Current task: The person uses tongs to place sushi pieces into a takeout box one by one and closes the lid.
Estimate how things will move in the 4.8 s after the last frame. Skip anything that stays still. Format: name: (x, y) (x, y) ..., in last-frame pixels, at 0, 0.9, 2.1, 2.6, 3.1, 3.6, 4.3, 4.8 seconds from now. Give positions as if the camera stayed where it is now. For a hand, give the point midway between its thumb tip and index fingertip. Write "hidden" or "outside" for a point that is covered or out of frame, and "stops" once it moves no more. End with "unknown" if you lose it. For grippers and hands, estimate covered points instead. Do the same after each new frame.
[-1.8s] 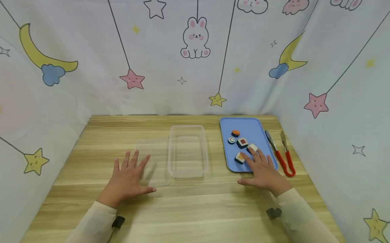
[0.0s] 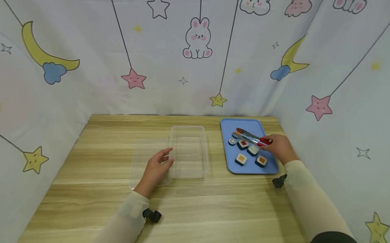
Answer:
red-handled metal tongs: (254, 138) (234, 127) (198, 133) (250, 139) (260, 148) (259, 148) (259, 145) (255, 140)
orange roe-topped sushi: (236, 135) (212, 122) (178, 140) stops
square sushi with red center: (243, 144) (243, 144) (243, 144) (243, 144) (243, 144) (243, 143) (243, 143) (239, 136)
right hand: (256, 143) (235, 131) (202, 134) (253, 142) (263, 152) (261, 151) (262, 150) (259, 145)

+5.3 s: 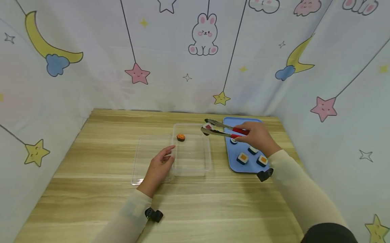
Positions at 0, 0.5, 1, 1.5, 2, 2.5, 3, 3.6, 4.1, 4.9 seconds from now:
red-handled metal tongs: (227, 130) (200, 140) (198, 141) (232, 130) (252, 143) (252, 144) (248, 134) (207, 143) (198, 151) (247, 134)
square sushi with red center: (207, 129) (183, 144) stops
small round sushi roll: (233, 141) (233, 141) (233, 141) (233, 141) (233, 141) (234, 141) (228, 129) (187, 144) (181, 157) (181, 158)
right hand: (231, 134) (203, 141) (202, 141) (234, 133) (255, 147) (256, 148) (251, 138) (213, 144) (202, 150) (249, 137)

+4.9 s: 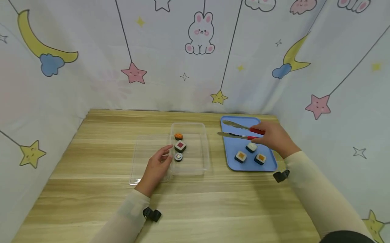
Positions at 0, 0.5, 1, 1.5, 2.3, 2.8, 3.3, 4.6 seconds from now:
red-handled metal tongs: (244, 132) (272, 150) (271, 150) (261, 138) (209, 132) (204, 134) (230, 130) (283, 162)
white-topped sushi: (251, 147) (251, 147) (251, 146) (241, 133) (190, 134) (188, 139) stops
right hand: (246, 135) (274, 153) (274, 154) (264, 142) (213, 133) (207, 134) (233, 133) (286, 166)

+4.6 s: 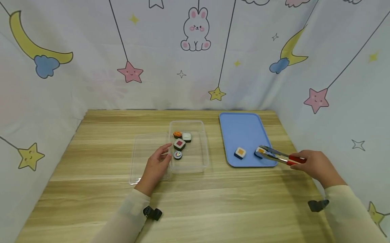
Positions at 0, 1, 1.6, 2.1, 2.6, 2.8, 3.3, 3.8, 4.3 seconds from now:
red-handled metal tongs: (282, 157) (222, 135) (202, 144) (221, 132) (262, 151) (264, 157) (264, 154) (235, 139) (203, 152)
square sushi with orange center: (260, 152) (201, 137) (185, 150) (189, 152) stops
square sushi with yellow-orange center: (240, 153) (240, 153) (240, 153) (240, 153) (240, 153) (240, 153) (240, 149) (211, 137) (183, 159)
right hand: (285, 161) (228, 138) (207, 143) (225, 135) (264, 153) (266, 159) (266, 157) (240, 142) (208, 151)

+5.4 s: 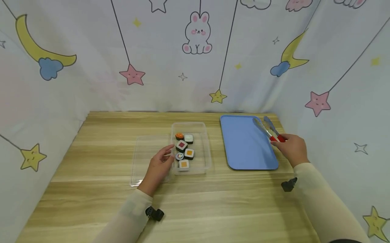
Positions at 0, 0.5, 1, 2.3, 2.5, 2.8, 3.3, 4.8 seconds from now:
red-handled metal tongs: (272, 133) (282, 145) (279, 142) (281, 148) stops
clear plastic lid: (151, 160) (151, 160) (151, 160) (150, 160) (148, 159) (145, 159) (144, 143) (189, 120)
left hand: (172, 150) (174, 149) (150, 147) (138, 147) (134, 144) (129, 141) (124, 131) (165, 121)
right hand: (269, 139) (276, 151) (270, 136) (152, 158) (151, 158) (150, 156) (160, 140) (207, 119)

